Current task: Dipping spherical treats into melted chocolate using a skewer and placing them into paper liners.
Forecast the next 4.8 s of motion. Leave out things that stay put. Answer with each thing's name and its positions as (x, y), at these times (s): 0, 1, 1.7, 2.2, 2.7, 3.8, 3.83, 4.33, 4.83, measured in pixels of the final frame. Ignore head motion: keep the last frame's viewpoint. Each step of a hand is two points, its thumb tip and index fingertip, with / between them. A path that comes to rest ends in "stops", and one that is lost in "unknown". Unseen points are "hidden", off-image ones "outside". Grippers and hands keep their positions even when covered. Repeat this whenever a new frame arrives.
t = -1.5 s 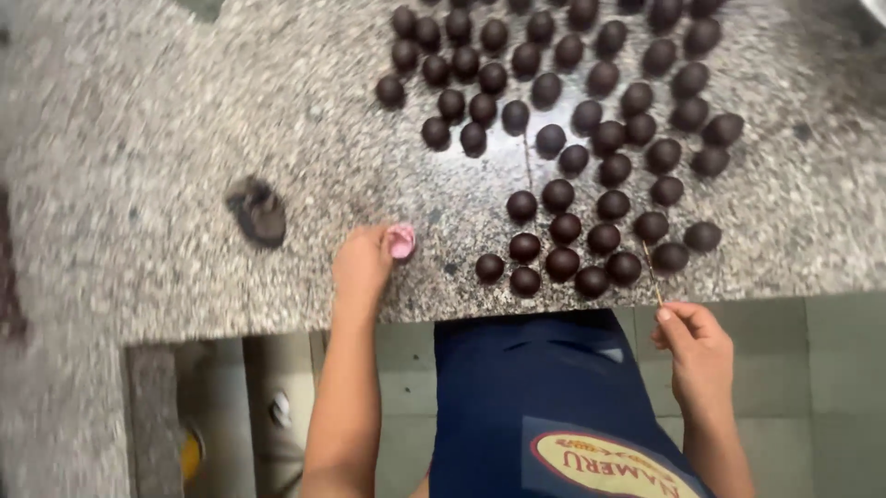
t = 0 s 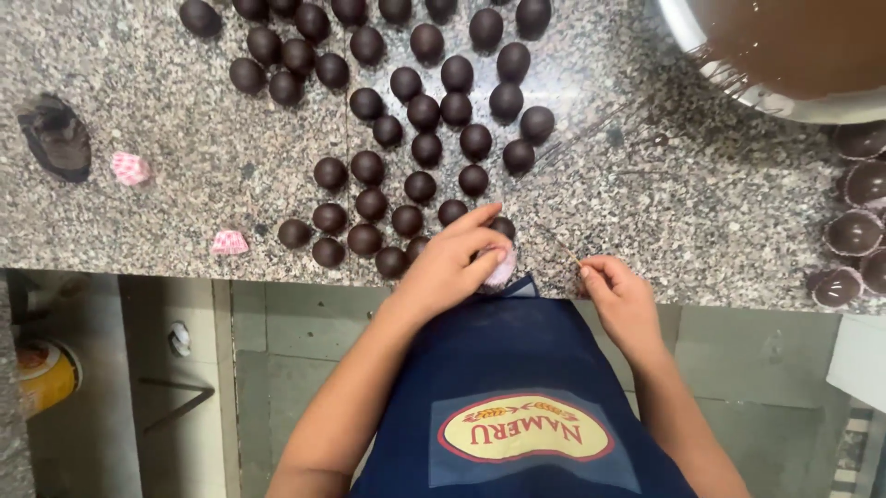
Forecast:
wooden skewer: (576, 261) (550, 226) (542, 230) (774, 123) outside outside outside outside outside
round chocolate treat: (518, 156) (529, 188) (522, 195) (786, 55) outside outside outside outside outside
pink paper liner: (500, 266) (530, 241) (519, 243) (440, 262) (422, 260) (410, 238) (410, 239) (410, 234) (415, 232)
left hand: (499, 257)/(505, 248) (526, 232)/(520, 225) (517, 235)/(516, 224) (439, 249)/(440, 235) (420, 248)/(419, 235) (408, 229)/(416, 217) (408, 229)/(417, 217) (409, 226)/(418, 213) (415, 223)/(422, 211)
right hand: (585, 271)/(581, 266) (572, 251)/(569, 245) (560, 246)/(555, 242) (775, 157)/(781, 142) (809, 28)/(821, 7) (815, 22)/(813, 14) (818, 22)/(818, 14) outside (878, 5)/outside

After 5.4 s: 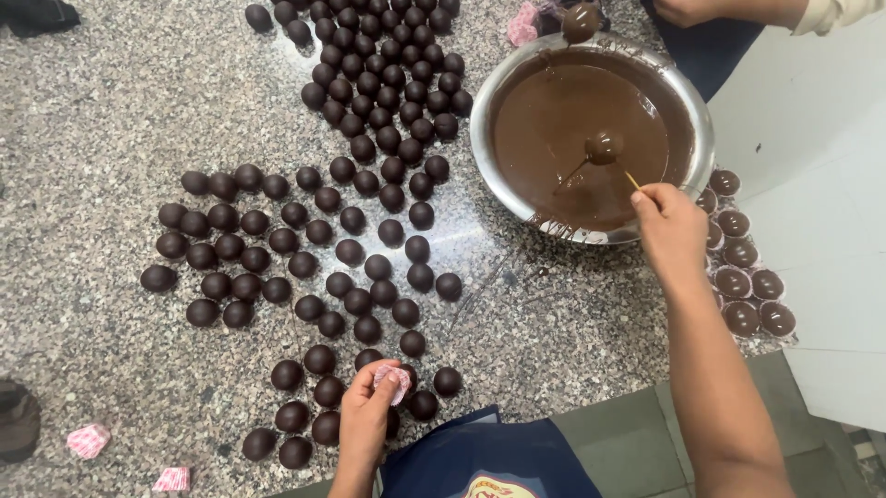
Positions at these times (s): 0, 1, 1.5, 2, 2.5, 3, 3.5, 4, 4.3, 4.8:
wooden skewer: (631, 180) (623, 207) (619, 220) (631, 216) (620, 226) (603, 241) (609, 253) (539, 313) (510, 331) (491, 343)
round chocolate treat: (601, 148) (589, 185) (584, 202) (599, 192) (584, 198) (570, 214) (575, 227) (502, 291) (473, 315) (455, 332)
pink paper liner: (393, 382) (431, 388) (421, 401) (424, 393) (429, 382) (441, 361) (464, 327) (475, 307) (472, 320) (456, 336)
left hand: (392, 375)/(399, 365) (432, 380)/(436, 374) (422, 398)/(424, 388) (425, 385)/(430, 374) (430, 371)/(438, 361) (437, 355)/(444, 341) (441, 312)/(470, 311) (442, 292)/(480, 293) (435, 301)/(474, 299) (418, 321)/(454, 311)

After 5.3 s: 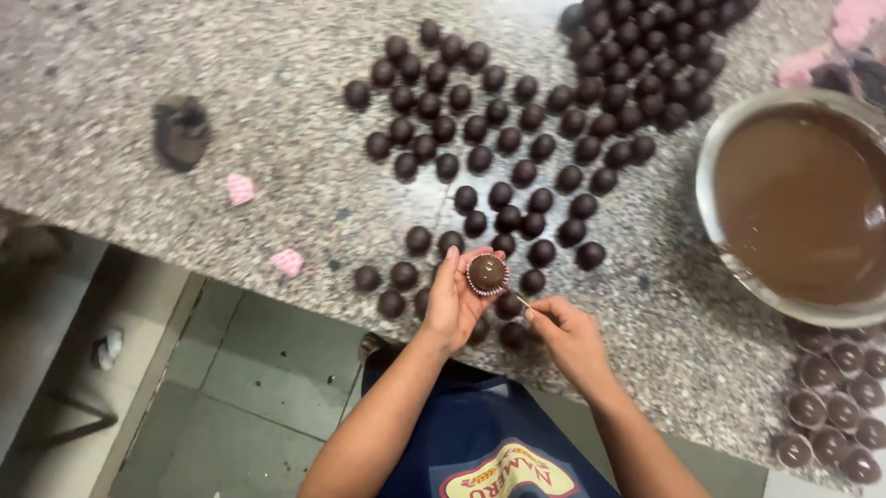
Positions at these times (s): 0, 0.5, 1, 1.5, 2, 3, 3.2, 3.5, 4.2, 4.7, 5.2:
wooden skewer: (519, 297) (321, 277) (135, 235) (40, 120) outside outside outside outside outside outside outside
round chocolate treat: (486, 273) (200, 261) outside outside outside outside outside outside outside outside outside
pink paper liner: (486, 277) (199, 265) outside outside outside outside outside outside outside outside outside
left hand: (449, 248)/(488, 249) (172, 298)/(221, 281) (64, 336)/(95, 321) outside/(19, 192) (36, 51)/(45, 39) outside outside outside outside outside outside
right hand: (530, 315)/(530, 313) (332, 296)/(334, 295) (150, 248)/(154, 247) (53, 133)/(57, 131) (21, 7)/(29, 10) outside outside outside outside outside (28, 8)/(37, 4)

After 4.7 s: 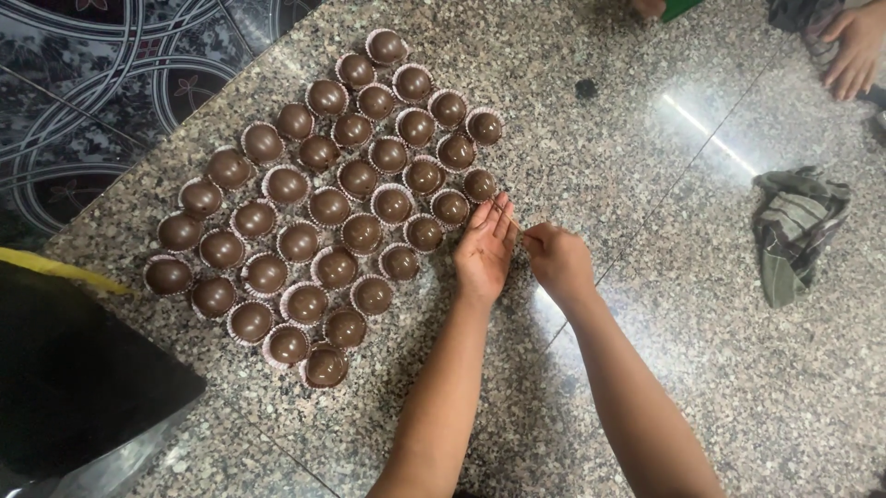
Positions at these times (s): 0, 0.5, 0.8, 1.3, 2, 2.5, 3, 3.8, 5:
wooden skewer: (514, 224) (540, 254) (640, 381) outside outside outside outside outside outside
small dark crumpled rag: (685, 488) (685, 488) (685, 488) (708, 459) outside outside stops
left hand: (482, 223)/(492, 193) (487, 226)/(498, 197) (533, 278)/(533, 244) outside/(742, 453) outside/(737, 495) outside outside outside outside
right hand: (526, 240)/(528, 234) (558, 284)/(567, 280) (648, 426)/(642, 418) outside outside outside outside outside outside

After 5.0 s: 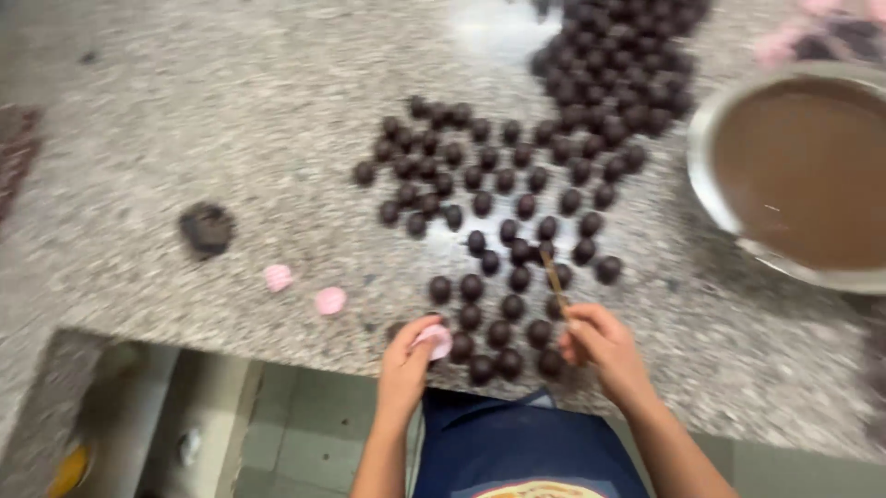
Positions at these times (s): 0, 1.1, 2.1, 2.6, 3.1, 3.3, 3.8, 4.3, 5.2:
wooden skewer: (555, 284) (620, 311) (590, 394) (576, 401) (561, 398) (575, 386) (773, 218) (771, 208) (755, 215)
round chocolate treat: (788, 311) (788, 311) (788, 311) (541, 375) (535, 374) (545, 360) (746, 191) (751, 193) (712, 197)
pink paper liner: (435, 342) (520, 384) (543, 417) (546, 420) (539, 419) (512, 400) (500, 397) (496, 392) (503, 389)
left hand: (434, 340)/(440, 321) (515, 377)/(519, 363) (536, 407)/(534, 402) (537, 413)/(528, 401) (530, 414)/(526, 400) (503, 400)/(507, 386) (491, 392)/(494, 380) (490, 390)/(492, 375) (496, 385)/(500, 371)
right hand: (579, 324)/(570, 315) (631, 340)/(620, 338) (616, 411)/(609, 411) (605, 420)/(596, 416) (581, 410)/(572, 409) (596, 399)/(586, 396) (785, 236)/(790, 227) (783, 235)/(789, 222) (778, 223)/(774, 219)

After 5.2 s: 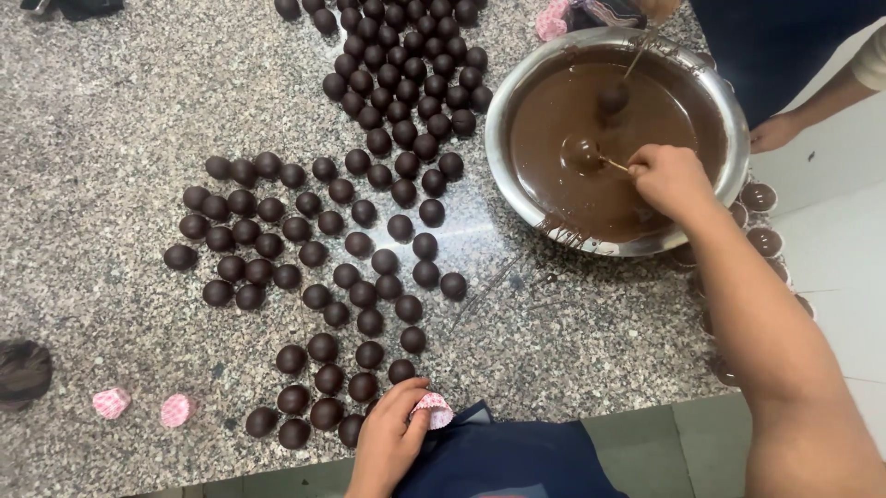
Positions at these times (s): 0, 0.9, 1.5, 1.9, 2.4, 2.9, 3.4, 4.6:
wooden skewer: (616, 165) (635, 174) (615, 169) (621, 158) (616, 165) (613, 166) (608, 172) (604, 187)
round chocolate treat: (581, 154) (620, 156) (586, 146) (593, 127) (587, 135) (585, 138) (580, 150) (575, 166)
pink paper liner: (433, 411) (435, 407) (437, 407) (438, 408) (436, 404) (425, 395) (416, 393) (410, 393)
left hand: (425, 410)/(426, 394) (429, 406)/(429, 391) (429, 407)/(429, 390) (429, 407)/(430, 390) (427, 405)/(431, 385) (423, 393)/(429, 387) (410, 385)/(422, 371) (405, 383)/(414, 365)
right hand: (636, 168)/(632, 164) (646, 187)/(649, 181) (632, 180)/(625, 183) (631, 175)/(630, 170) (625, 180)/(628, 171) (624, 181)/(627, 174) (622, 188)/(626, 182) (616, 205)/(620, 197)

